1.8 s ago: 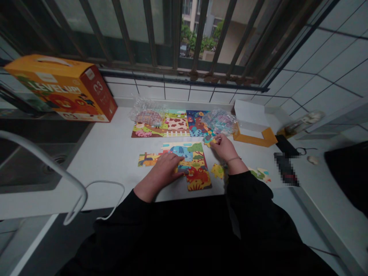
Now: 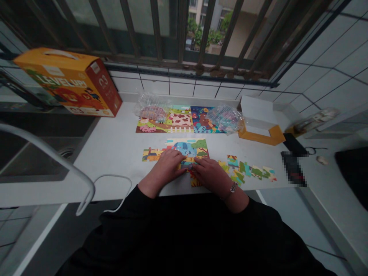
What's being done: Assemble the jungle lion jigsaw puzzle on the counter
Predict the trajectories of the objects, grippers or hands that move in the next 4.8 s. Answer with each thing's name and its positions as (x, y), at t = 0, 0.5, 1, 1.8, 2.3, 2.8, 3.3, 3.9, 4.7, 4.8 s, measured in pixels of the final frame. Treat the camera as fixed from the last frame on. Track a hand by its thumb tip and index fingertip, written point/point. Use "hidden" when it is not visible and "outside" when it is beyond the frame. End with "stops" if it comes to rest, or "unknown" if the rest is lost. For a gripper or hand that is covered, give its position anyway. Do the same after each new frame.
yellow and blue puzzle piece: (188, 162) (178, 159) stops
yellow puzzle piece with light green patch: (224, 166) (224, 166) (224, 166) (224, 166) (224, 166) (226, 166) (204, 165) (177, 172) (161, 159) (161, 159)
left hand: (186, 169)/(186, 160) (157, 176)/(157, 166) (145, 174)/(147, 166) (153, 174)/(154, 167) (156, 173)/(156, 167) (160, 171)/(161, 165) (165, 172)/(166, 166) (176, 178)/(174, 163) (166, 165)/(159, 155) (166, 165)/(159, 155)
right hand: (194, 172)/(192, 169) (195, 172)/(192, 169) (172, 185)/(165, 177) (169, 184)/(164, 175) (222, 172)/(223, 165) (228, 172)/(231, 165) (206, 167)/(205, 160) (211, 162)/(210, 157) (238, 180)/(237, 169) (239, 177)/(237, 173)

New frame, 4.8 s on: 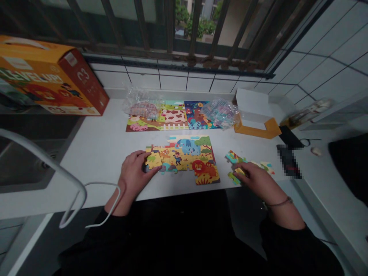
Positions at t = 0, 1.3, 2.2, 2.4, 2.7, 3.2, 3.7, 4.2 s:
yellow puzzle piece with light green patch: (154, 159) (154, 160) (152, 184) (154, 186) (180, 184) (188, 178) stops
yellow puzzle piece with dark green foliage: (237, 174) (174, 179) (174, 180) (174, 180) hidden hidden hidden hidden
left hand: (160, 165)/(152, 155) (160, 167)/(152, 155) (156, 194)/(151, 175) (158, 196)/(153, 177) (182, 195)/(178, 175) (190, 187)/(187, 170) (185, 185)/(186, 178) (184, 186)/(186, 181)
right hand: (236, 173)/(234, 169) (178, 188)/(174, 183) (181, 187)/(173, 183) (180, 188)/(174, 183) (201, 178)/(196, 176) (197, 185)/(193, 181) (194, 186)/(190, 184) (195, 185)/(190, 184)

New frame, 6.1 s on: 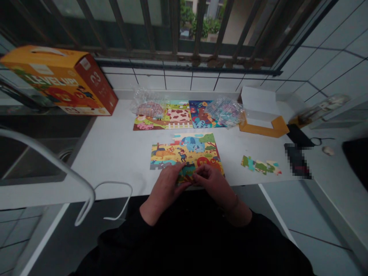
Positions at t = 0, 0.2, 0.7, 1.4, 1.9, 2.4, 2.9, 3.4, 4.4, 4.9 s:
teal and orange corner puzzle piece: (187, 172) (186, 172) (162, 177) (154, 179) (155, 178) (157, 177) (161, 178) stops
teal and green puzzle piece: (248, 163) (248, 163) (248, 163) (248, 163) (248, 163) (248, 162) (249, 160) (203, 160) (172, 175) (168, 176)
left hand: (188, 183)/(185, 164) (186, 181)/(185, 166) (162, 182)/(161, 169) (152, 184)/(156, 170) (154, 183)/(158, 169) (159, 183)/(161, 168) (164, 182)/(163, 168) stops
right hand: (192, 174)/(197, 176) (190, 174)/(195, 177) (201, 172)/(201, 175) (201, 173)/(201, 176) (200, 174)/(201, 178) (244, 164)/(251, 160) (245, 164)/(254, 159) (203, 163)/(204, 153) (175, 172)/(171, 171) (170, 179)/(170, 175)

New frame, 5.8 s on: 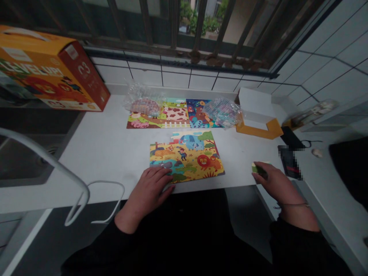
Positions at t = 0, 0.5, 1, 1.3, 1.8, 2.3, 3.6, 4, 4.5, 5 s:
jungle lion jigsaw puzzle: (185, 156) (185, 156) (189, 163) stops
yellow and blue puzzle piece: (182, 154) (182, 154) (187, 160) stops
yellow puzzle piece with light green patch: (193, 173) (193, 173) (198, 182) stops
green treetop corner puzzle piece: (258, 169) (257, 166) (210, 164) (196, 172) (193, 168) (161, 142) stops
cream sky puzzle piece with red spot: (269, 170) (269, 170) (269, 170) (267, 168) (265, 166) (265, 166) (257, 163) (254, 162) (254, 160) (202, 143)
left hand: (172, 186)/(174, 181) (182, 185)/(185, 167) (186, 195)/(189, 173) (184, 180)/(190, 165) (191, 171)/(197, 162) (160, 147)/(160, 142) (158, 149)/(163, 147) (164, 152)/(164, 151) (164, 152)/(164, 152) (164, 152)/(162, 155)
right hand: (254, 173)/(254, 165) (250, 168)/(252, 162) (210, 163)/(209, 153) (243, 158)/(243, 154) (260, 169)/(266, 166) (259, 169)/(266, 166) (251, 166)/(261, 160) (249, 165)/(257, 159) (250, 164)/(254, 157) (200, 143)/(202, 140)

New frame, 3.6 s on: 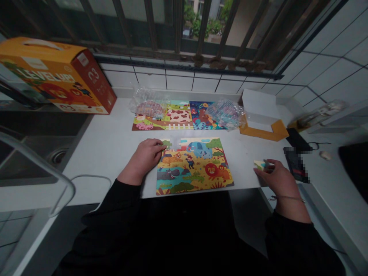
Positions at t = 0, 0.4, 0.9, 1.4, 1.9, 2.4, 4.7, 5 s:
yellow puzzle piece with light green patch: (202, 183) (202, 183) (202, 183) (202, 183) (202, 183) (202, 183) (202, 183) (196, 177)
cream sky puzzle piece with red spot: (262, 165) (258, 164) (259, 162) (205, 144) (176, 142) (176, 143) stops
left hand: (162, 151)/(167, 149) (168, 153)/(168, 153) (168, 153)/(168, 153) (168, 153)/(166, 156) (167, 154)/(166, 156) (170, 153)/(170, 152) unknown
right hand: (255, 168)/(266, 162) (253, 167)/(262, 161) (255, 166)/(259, 159) (204, 144)/(205, 142) (176, 141)/(176, 138) (174, 143)/(175, 141) (215, 157)/(212, 156) (210, 159)/(206, 150)

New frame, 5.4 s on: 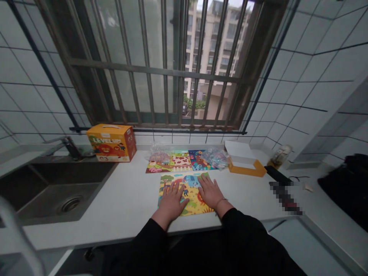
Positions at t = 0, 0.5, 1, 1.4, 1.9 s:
left hand: (187, 200)/(184, 187) (172, 183)/(169, 180) (169, 177)/(168, 175) (171, 180)/(168, 175) (169, 180)/(165, 178)
right hand: (200, 189)/(199, 179) (199, 188)/(198, 179) (204, 167)/(205, 172) (210, 168)/(211, 175) (211, 167)/(211, 173)

